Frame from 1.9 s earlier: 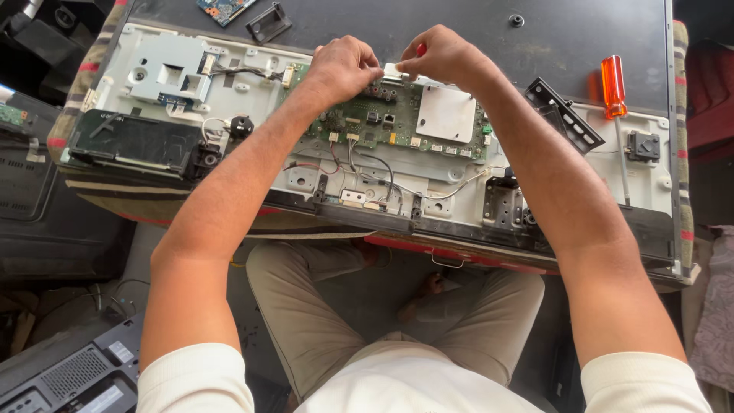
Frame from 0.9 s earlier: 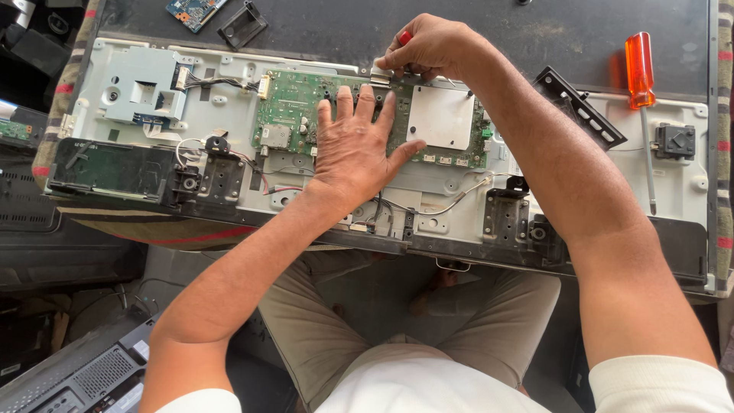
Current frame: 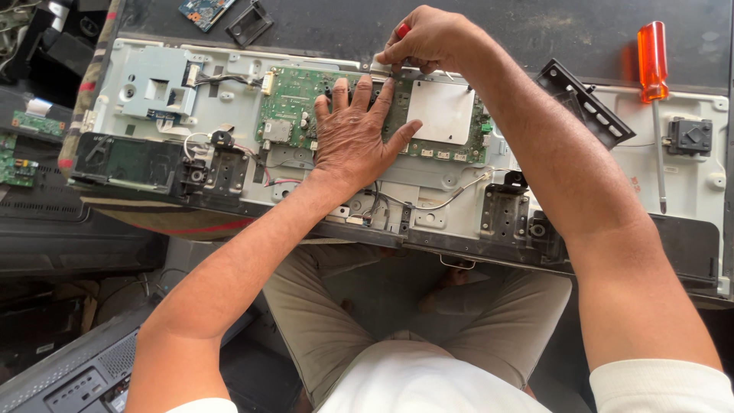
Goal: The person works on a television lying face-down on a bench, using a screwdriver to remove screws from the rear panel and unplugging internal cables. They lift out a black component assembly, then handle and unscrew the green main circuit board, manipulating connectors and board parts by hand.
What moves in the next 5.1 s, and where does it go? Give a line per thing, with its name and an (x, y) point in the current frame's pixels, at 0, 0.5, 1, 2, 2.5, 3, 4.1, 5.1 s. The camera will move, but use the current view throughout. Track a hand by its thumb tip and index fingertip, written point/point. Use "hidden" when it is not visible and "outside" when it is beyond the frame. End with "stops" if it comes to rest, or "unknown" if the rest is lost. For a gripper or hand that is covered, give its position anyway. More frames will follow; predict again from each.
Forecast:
small red-handled screwdriver: (404, 32) (402, 28) (398, 34) (395, 37) (394, 38) (393, 39) (398, 44) (395, 46)
right hand: (380, 60)/(390, 60) (381, 53)/(390, 55) (379, 66)/(390, 64) (377, 67)/(388, 68) (378, 67)/(391, 72) (377, 71)/(390, 75) (379, 72)/(392, 80) (375, 74)/(392, 81)

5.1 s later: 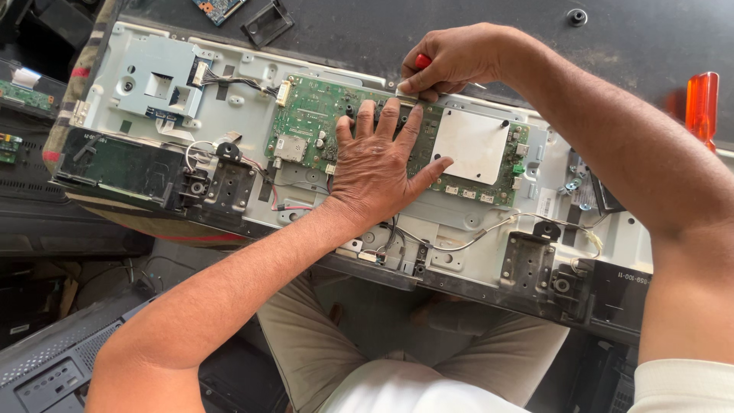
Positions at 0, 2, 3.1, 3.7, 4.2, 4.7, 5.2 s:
small red-handled screwdriver: (423, 62) (644, 127) (689, 122) stops
large orange-handled screwdriver: (701, 138) (701, 138) (701, 138) (705, 149) outside (641, 137) (678, 137)
left hand: (443, 164)/(413, 106) (419, 154)/(400, 105) (389, 270)/(391, 261) (576, 180)/(562, 175) (552, 138)/(573, 145) (546, 137)/(563, 140) (560, 152)/(574, 134)
right hand: (400, 92)/(416, 100) (656, 77)/(645, 117) (699, 124)/outside (677, 173)/(702, 168) outside (637, 136)/(631, 147) (723, 117)/(698, 133)

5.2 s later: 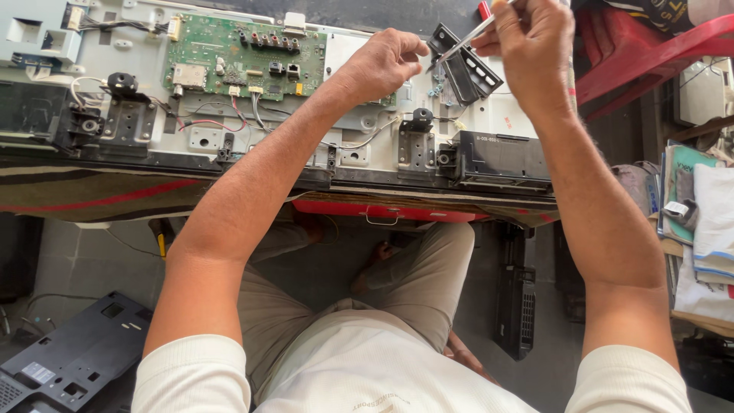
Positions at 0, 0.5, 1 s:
large orange-handled screwdriver: (482, 28) (478, 9) (470, 0)
small dark screw: (429, 70) (420, 49) (405, 37)
left hand: (419, 65)/(426, 52) (422, 57)/(428, 55) (398, 44)/(413, 41)
right hand: (496, 0)/(489, 18) outside outside

